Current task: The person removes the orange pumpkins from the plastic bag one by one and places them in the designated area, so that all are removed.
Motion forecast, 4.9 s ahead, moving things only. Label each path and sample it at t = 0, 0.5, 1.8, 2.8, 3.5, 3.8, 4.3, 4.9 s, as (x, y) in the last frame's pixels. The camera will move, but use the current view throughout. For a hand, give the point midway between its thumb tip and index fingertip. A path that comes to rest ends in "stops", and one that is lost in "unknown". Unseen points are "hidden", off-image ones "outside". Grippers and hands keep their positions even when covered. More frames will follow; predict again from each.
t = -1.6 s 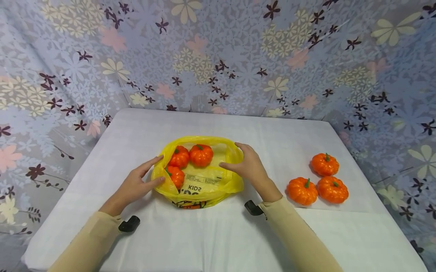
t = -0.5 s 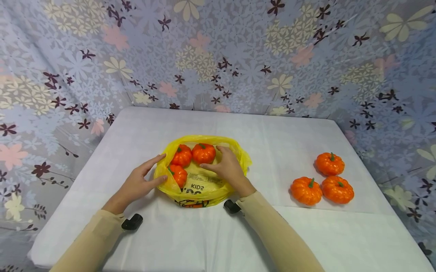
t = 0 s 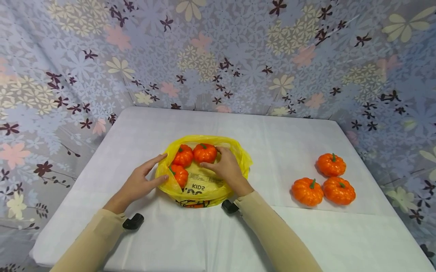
small orange pumpkin: (205, 153) (205, 153) (213, 153) (261, 144) (296, 147) (307, 149) (314, 157) (312, 160)
right hand: (213, 155) (212, 156) (222, 154) (268, 147) (303, 150) (316, 150) (322, 159) (321, 163)

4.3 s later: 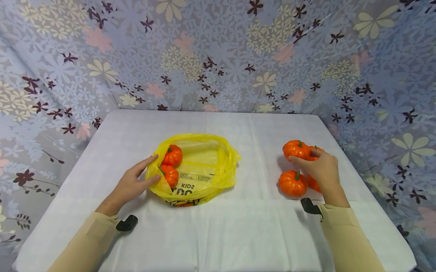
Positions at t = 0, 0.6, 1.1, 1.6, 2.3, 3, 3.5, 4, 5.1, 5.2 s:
small orange pumpkin: (296, 150) (295, 153) (291, 157) stops
right hand: (305, 152) (303, 156) (300, 160) (307, 140) (276, 139) (256, 144) (236, 151) (217, 158) (189, 169) (186, 170)

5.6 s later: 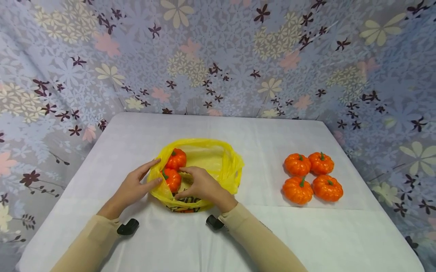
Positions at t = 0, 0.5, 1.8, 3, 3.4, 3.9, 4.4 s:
small orange pumpkin: (170, 181) (171, 181) (199, 169) (271, 159) (277, 161) (274, 167) (271, 167)
right hand: (183, 182) (178, 187) (207, 171) (278, 161) (284, 165) (282, 170) (282, 164)

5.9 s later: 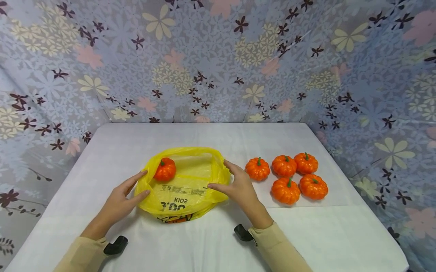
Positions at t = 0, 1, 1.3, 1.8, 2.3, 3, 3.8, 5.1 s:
right hand: (222, 172) (204, 174) (200, 174) (189, 176) (185, 176) (178, 175) (171, 173) (171, 171)

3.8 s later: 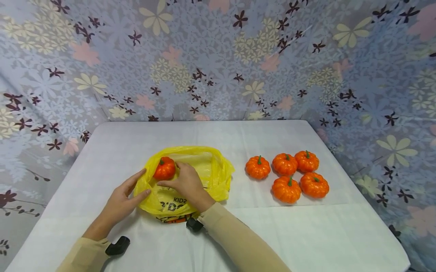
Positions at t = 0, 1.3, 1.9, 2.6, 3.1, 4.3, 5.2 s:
small orange pumpkin: (165, 168) (165, 167) (168, 168) (196, 160) (230, 165) (256, 186) (258, 190)
right hand: (170, 172) (170, 171) (177, 172) (205, 164) (240, 169) (265, 191) (263, 201)

